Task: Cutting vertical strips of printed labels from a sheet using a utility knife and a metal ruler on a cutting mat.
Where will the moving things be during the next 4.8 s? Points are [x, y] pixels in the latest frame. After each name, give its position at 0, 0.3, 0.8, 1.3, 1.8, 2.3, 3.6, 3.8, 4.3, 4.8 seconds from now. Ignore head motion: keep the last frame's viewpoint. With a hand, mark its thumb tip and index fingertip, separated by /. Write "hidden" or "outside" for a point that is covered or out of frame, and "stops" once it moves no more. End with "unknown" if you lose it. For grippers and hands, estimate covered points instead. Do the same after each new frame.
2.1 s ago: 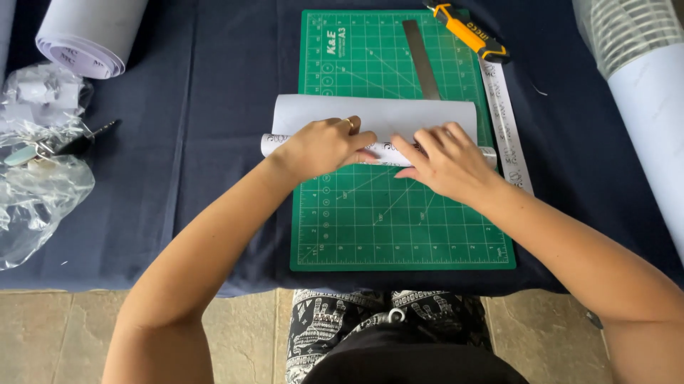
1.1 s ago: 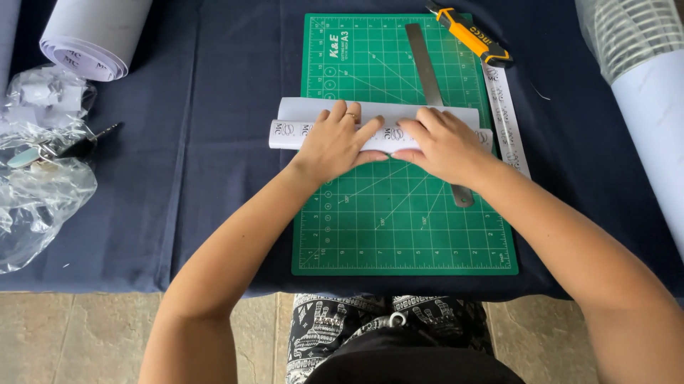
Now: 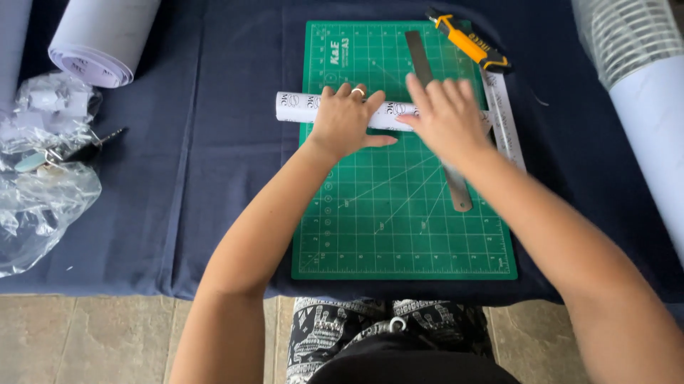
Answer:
printed label sheet: [383, 114] [381, 109] [386, 108] [388, 130] [395, 147] [396, 137] [423, 146] [468, 139] [417, 161] [366, 173]
left hand: [394, 141]/[372, 102] [379, 132]/[378, 90] [351, 123]/[357, 100] [363, 111]/[371, 111] [366, 175]/[366, 152] [360, 151]/[372, 128] [347, 172]/[347, 144] [371, 178]/[364, 154] [350, 229]/[345, 231] [381, 159]/[383, 157]
right hand: [397, 117]/[406, 76] [390, 136]/[398, 88] [408, 126]/[405, 93] [419, 150]/[418, 128] [431, 156]/[429, 135] [428, 136]/[432, 129] [446, 161]/[433, 129] [424, 131]/[425, 143] [446, 96]/[457, 107] [413, 189]/[421, 169]

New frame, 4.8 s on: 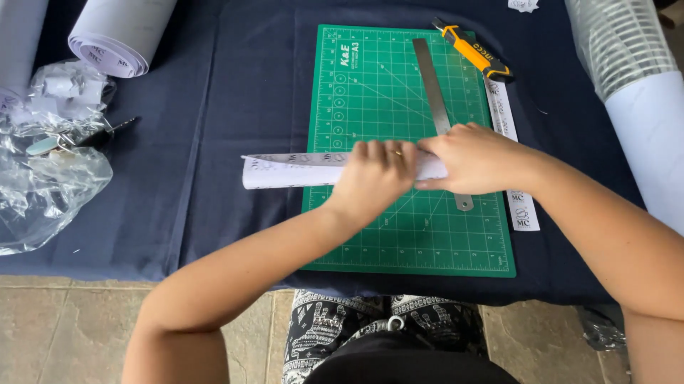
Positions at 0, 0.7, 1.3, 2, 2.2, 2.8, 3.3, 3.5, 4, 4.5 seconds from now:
printed label sheet: [376, 169] [383, 177] [405, 182] [449, 180] [442, 197] [395, 166] [335, 97] [317, 91] [340, 104] [351, 140]
metal ruler: [440, 118] [440, 118] [440, 118] [440, 118] [440, 118] [440, 118] [441, 116] [439, 115] [454, 136] [483, 177]
left hand: [392, 155]/[394, 153] [375, 199]/[367, 168] [345, 143]/[344, 151] [394, 252]/[390, 240] [388, 272]/[387, 265] [349, 258]/[350, 234] [307, 130]/[307, 123] [271, 106]/[283, 87] [361, 192]/[378, 161] [366, 232]/[370, 177]
right hand: [422, 184]/[430, 167] [450, 152]/[452, 154] [486, 223]/[475, 219] [405, 173]/[413, 177] [444, 156]/[456, 163] [516, 81]/[535, 56] [451, 190]/[439, 169] [478, 195]/[460, 174] [487, 193]/[498, 176] [486, 192]/[507, 199]

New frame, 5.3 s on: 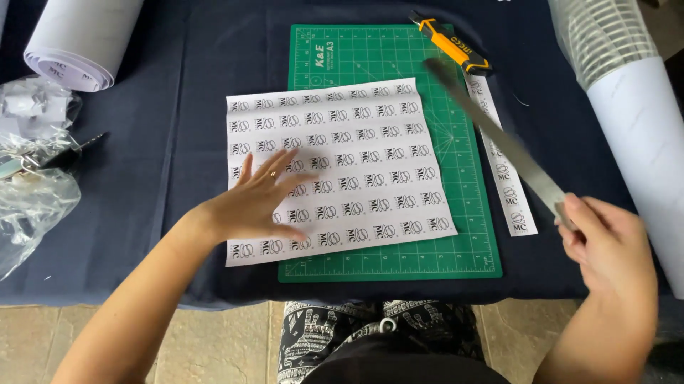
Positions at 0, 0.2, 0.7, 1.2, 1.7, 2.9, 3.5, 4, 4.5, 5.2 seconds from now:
metal ruler: [500, 141] [498, 127] [424, 165] [414, 168] [412, 169] stops
left hand: [306, 242]/[322, 176] [363, 182]/[361, 114] [419, 165]/[401, 108] [421, 172]/[403, 99] [415, 177]/[400, 98] [412, 180]/[394, 97] [411, 180]/[394, 96] [407, 188]/[395, 96] stops
right hand: [568, 199]/[570, 228] [524, 220]/[514, 235] [435, 255]/[447, 280] [435, 262]/[447, 276] [425, 270]/[429, 242] [421, 274]/[425, 253] [418, 274]/[425, 257] [419, 274]/[426, 262] stops

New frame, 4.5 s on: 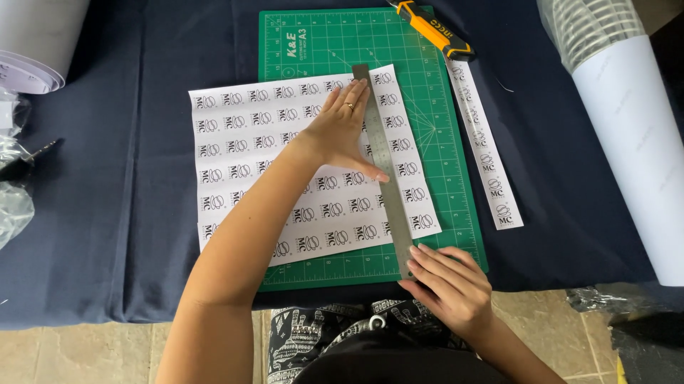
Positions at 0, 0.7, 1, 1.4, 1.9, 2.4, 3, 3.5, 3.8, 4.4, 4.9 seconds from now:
yellow and black utility knife: [432, 32] [432, 32] [432, 32] [432, 32] [432, 32] [427, 31] [402, 97] [393, 97] [391, 94] [389, 99] [392, 111]
left hand: [386, 184]/[369, 88] [387, 183]/[369, 90] [387, 183]/[369, 90] [385, 185]/[369, 90] [386, 189]/[370, 102] [386, 190]/[378, 101] [387, 190]/[376, 92] [383, 189]/[377, 90] [388, 189]/[376, 93] stops
right hand: [399, 277]/[406, 266] [397, 277]/[408, 266] [397, 276]/[409, 267] [397, 278]/[407, 268] [451, 109]/[451, 88] [433, 45]/[441, 26] [407, 116]/[397, 76] [398, 110]/[392, 76] [396, 107]/[390, 71] [394, 113]/[389, 79] [399, 127]/[394, 93]

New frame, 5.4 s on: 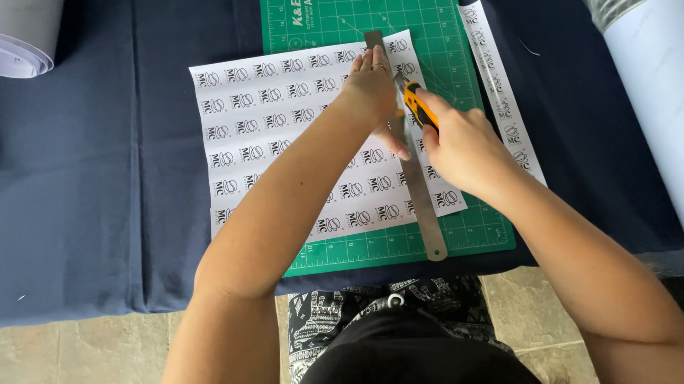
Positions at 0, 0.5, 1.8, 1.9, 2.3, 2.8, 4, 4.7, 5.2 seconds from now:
yellow and black utility knife: [421, 109] [436, 148] [472, 244] [474, 248] [484, 273] [558, 232] [503, 146] [434, 63] [443, 72]
left hand: [405, 165]/[390, 66] [409, 165]/[385, 78] [409, 167]/[388, 70] [402, 167]/[390, 58] [403, 168]/[390, 59] [406, 168]/[386, 68] [414, 164]/[384, 77] [402, 132]/[388, 64] [391, 161]/[387, 64]
right hand: [429, 129]/[419, 89] [444, 171]/[433, 127] [482, 276]/[466, 221] [484, 284]/[468, 226] [493, 314]/[477, 248] [567, 273]/[566, 202] [445, 191]/[458, 195] [437, 70]/[438, 44] [445, 55]/[432, 85]

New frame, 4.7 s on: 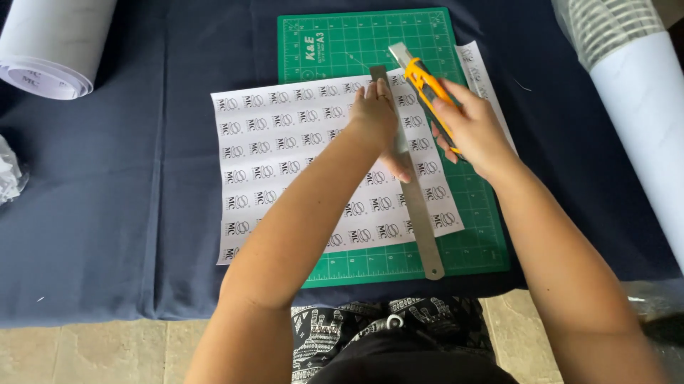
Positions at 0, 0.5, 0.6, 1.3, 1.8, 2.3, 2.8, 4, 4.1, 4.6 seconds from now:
yellow and black utility knife: [432, 96] [440, 104] [436, 104] [426, 111] [420, 99] [406, 85] [405, 85] [415, 110] [417, 115] [428, 145]
left hand: [403, 157]/[392, 95] [393, 184]/[390, 95] [380, 161]/[391, 94] [379, 142]/[391, 94] [393, 131]/[390, 89] [384, 150]/[394, 92] [390, 167]/[396, 94] [398, 185]/[396, 92] [398, 184]/[399, 100] [410, 187]/[396, 92]
right hand: [435, 102]/[436, 79] [442, 90]/[431, 116] [437, 94]/[432, 118] [426, 116]/[424, 125] [423, 111]/[417, 80] [410, 92]/[404, 67] [411, 94]/[400, 66] [421, 122]/[412, 91] [422, 126]/[413, 96] [434, 164]/[423, 129]

